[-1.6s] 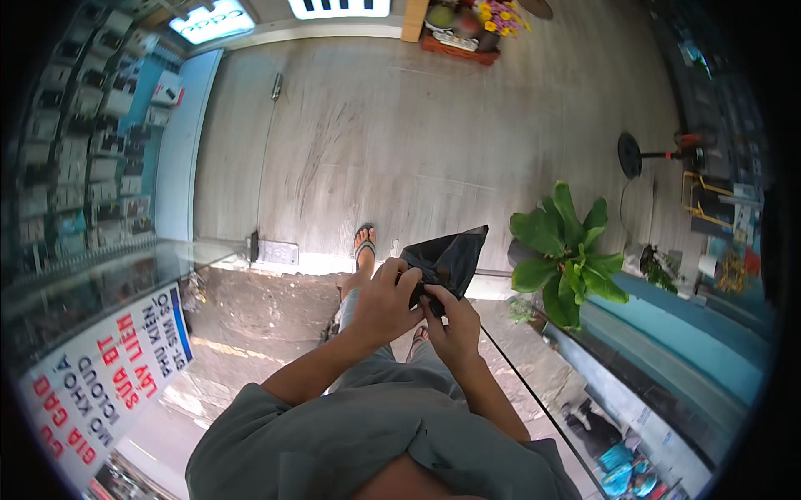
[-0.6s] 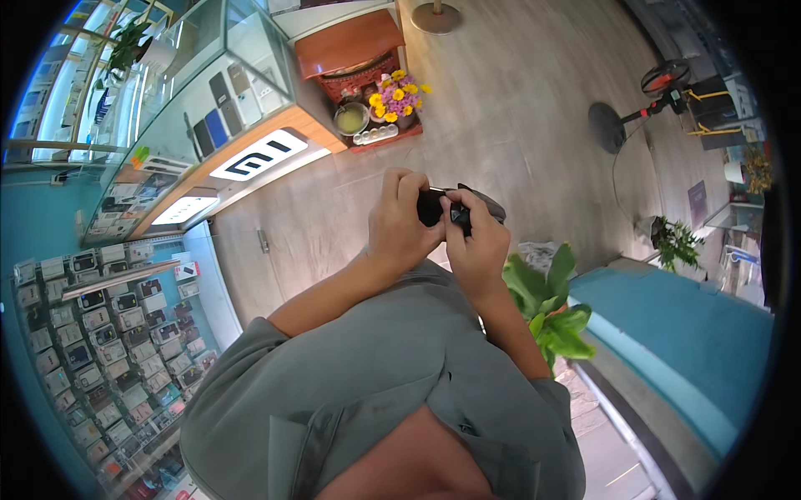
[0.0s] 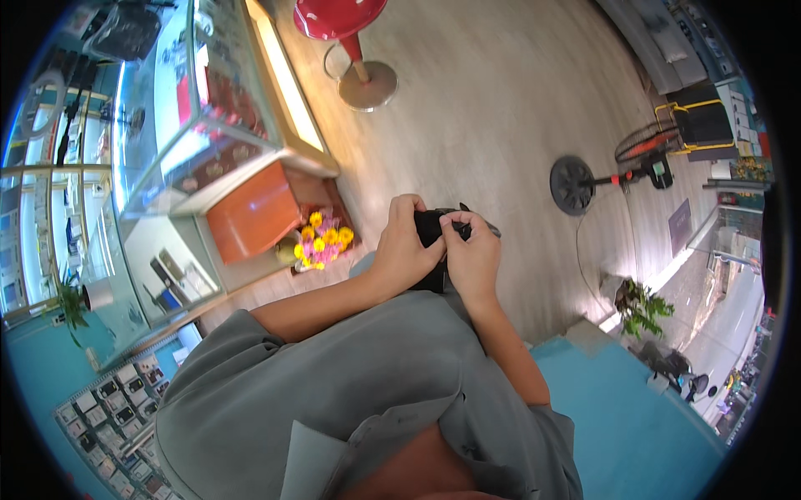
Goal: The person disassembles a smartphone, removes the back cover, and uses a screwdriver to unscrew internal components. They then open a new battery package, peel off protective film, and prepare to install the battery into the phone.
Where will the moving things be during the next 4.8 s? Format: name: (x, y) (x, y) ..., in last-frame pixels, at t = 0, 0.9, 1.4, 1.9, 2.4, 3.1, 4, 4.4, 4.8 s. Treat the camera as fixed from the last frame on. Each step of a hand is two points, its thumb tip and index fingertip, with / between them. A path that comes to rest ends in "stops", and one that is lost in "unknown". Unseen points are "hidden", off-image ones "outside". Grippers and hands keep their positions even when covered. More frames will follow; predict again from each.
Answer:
black smartphone: (429, 244) outside outside outside outside outside outside stops
black plastic bag: (469, 224) outside outside outside outside outside outside outside outside
left hand: (444, 234)/(419, 204) outside outside outside outside outside outside stops
right hand: (445, 216)/(450, 220) outside outside outside outside outside outside outside outside

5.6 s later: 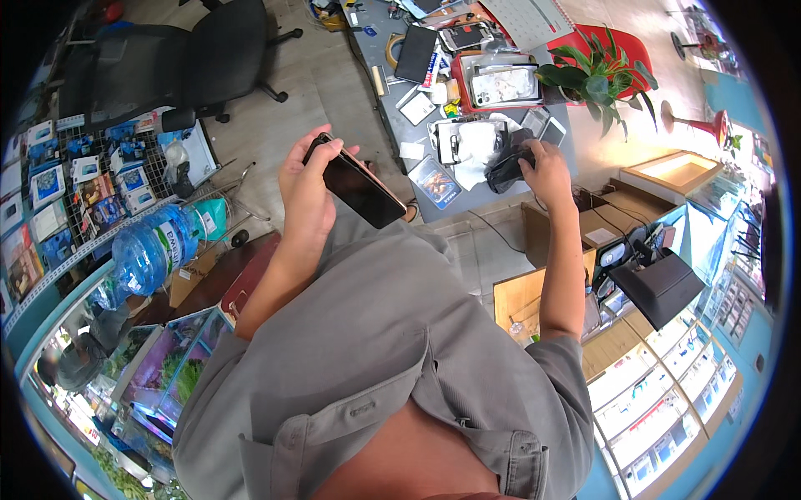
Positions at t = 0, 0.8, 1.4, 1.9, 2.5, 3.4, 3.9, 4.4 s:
black smartphone: (357, 184) (474, 174) (478, 255) (444, 254) (429, 237) (425, 251) stops
left hand: (331, 142)/(328, 128) (429, 170)/(423, 121) (455, 292)/(469, 192) (421, 227)/(463, 197) (371, 223)/(460, 201) (340, 264)/(450, 208) (336, 276)/(447, 209) (339, 279)/(449, 210)
right hand: (520, 161)/(526, 141) (504, 191)/(508, 155) (490, 265)/(519, 172) (431, 272)/(493, 179) (423, 295)/(464, 226) (433, 299)/(468, 238) (435, 301)/(469, 240) (441, 303)/(471, 238)

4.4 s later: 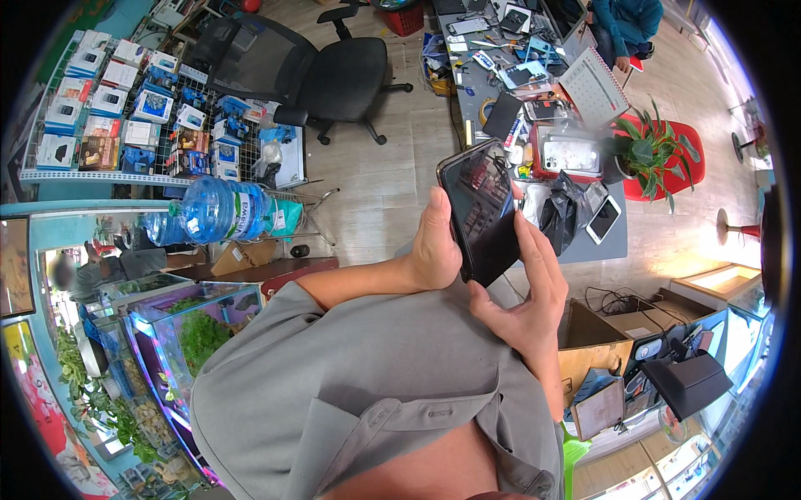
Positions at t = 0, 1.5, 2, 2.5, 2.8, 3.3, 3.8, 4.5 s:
black smartphone: (482, 212) (498, 212) (503, 214) (511, 243) (508, 250) (462, 205) (339, 117) (335, 43)
left hand: (419, 182)/(506, 189) (441, 149)/(523, 171) (448, 150)/(522, 170) (461, 177)/(533, 201) (461, 189)/(524, 200) (403, 151)/(478, 158) (306, 96)/(342, 88) (306, 30)/(340, 28)
right hand: (482, 285)/(519, 211) (555, 258)/(534, 263) (591, 271)/(592, 242) outside outside (490, 327)/(495, 345) (431, 275)/(442, 290) (484, 61)/(487, 63)

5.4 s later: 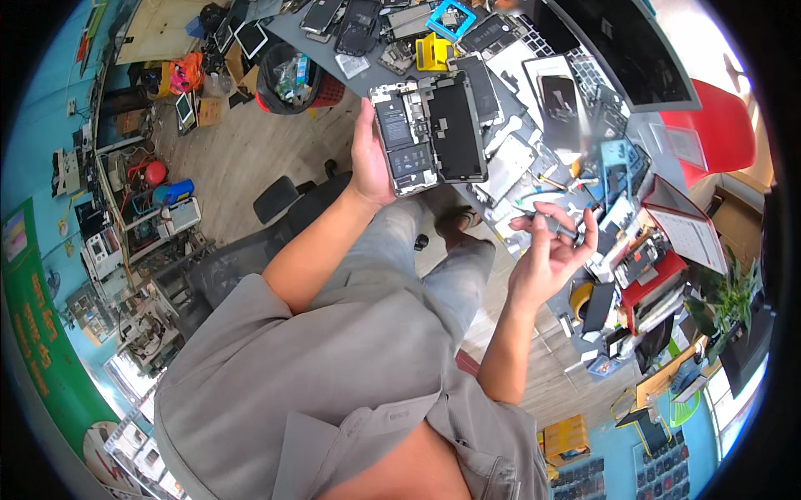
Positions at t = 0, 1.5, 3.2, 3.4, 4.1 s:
black smartphone: (421, 135) (456, 124) stops
small dark precision screwdriver: (553, 225) (473, 165) (471, 149) (471, 151) (460, 173)
left hand: (360, 97)/(422, 91) (430, 70)/(481, 97) (434, 77)/(485, 105) (437, 78)/(482, 106) (429, 68)/(481, 86)
right hand: (537, 218)/(583, 206) (460, 147)/(489, 154) (457, 140)/(479, 147) (456, 140)/(479, 146) (449, 165)/(470, 168)

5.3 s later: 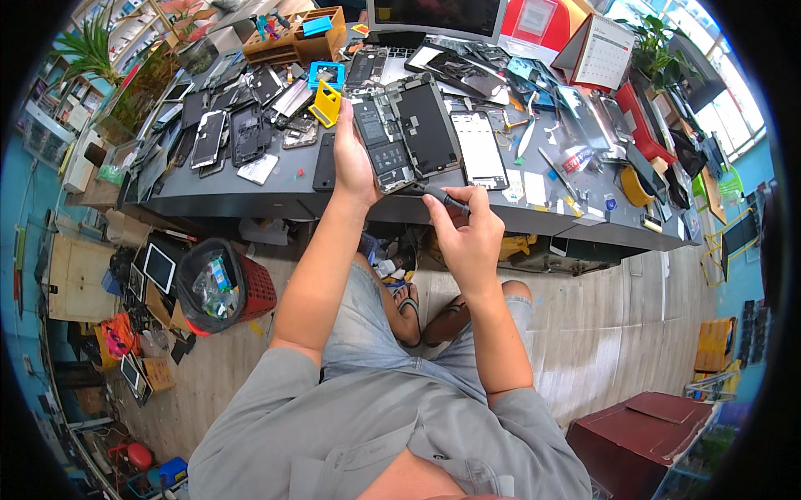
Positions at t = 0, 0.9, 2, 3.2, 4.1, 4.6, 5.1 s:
small dark precision screwdriver: (446, 200) (429, 208) (440, 145) (427, 128) (432, 135) (447, 181) (447, 173)
right hand: (429, 199)/(448, 194) (417, 222)/(415, 184) (427, 145)/(431, 137) (417, 140)/(425, 130) (419, 140)/(426, 128) (438, 186)/(442, 175) (435, 176)/(441, 163)

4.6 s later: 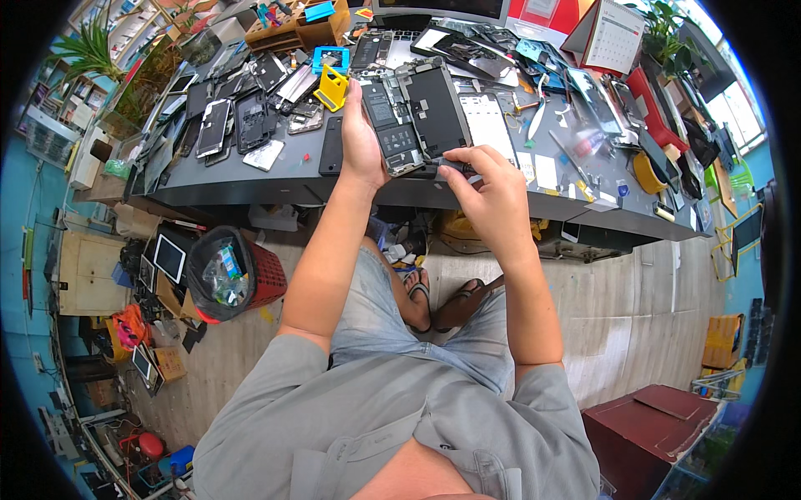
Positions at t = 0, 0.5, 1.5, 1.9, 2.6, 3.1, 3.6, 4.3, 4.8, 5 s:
black smartphone: (407, 121) (407, 120) (405, 122) (405, 121) (402, 122) (404, 121) (404, 117) (396, 116) (388, 114) (389, 114)
small dark precision screwdriver: (456, 164) (455, 156) (444, 117) (444, 116) (432, 99) (434, 108) (459, 162) (454, 120) (398, 121) (396, 122)
left hand: (351, 80)/(409, 72) (351, 80)/(408, 73) (350, 80)/(405, 75) (352, 81)/(406, 74) (351, 81)/(411, 78) (349, 81)/(406, 79) (341, 80)/(400, 69) (338, 84)/(394, 70) (333, 87)/(386, 73) (336, 87)/(382, 73)
right hand: (446, 169)/(450, 158) (443, 159)/(449, 146) (425, 115)/(432, 107) (424, 115)/(432, 110) (415, 113)/(424, 97) (418, 114)/(423, 101) (448, 168)/(448, 152) (440, 116)/(443, 94) (398, 131)/(401, 119) (395, 129)/(405, 119)

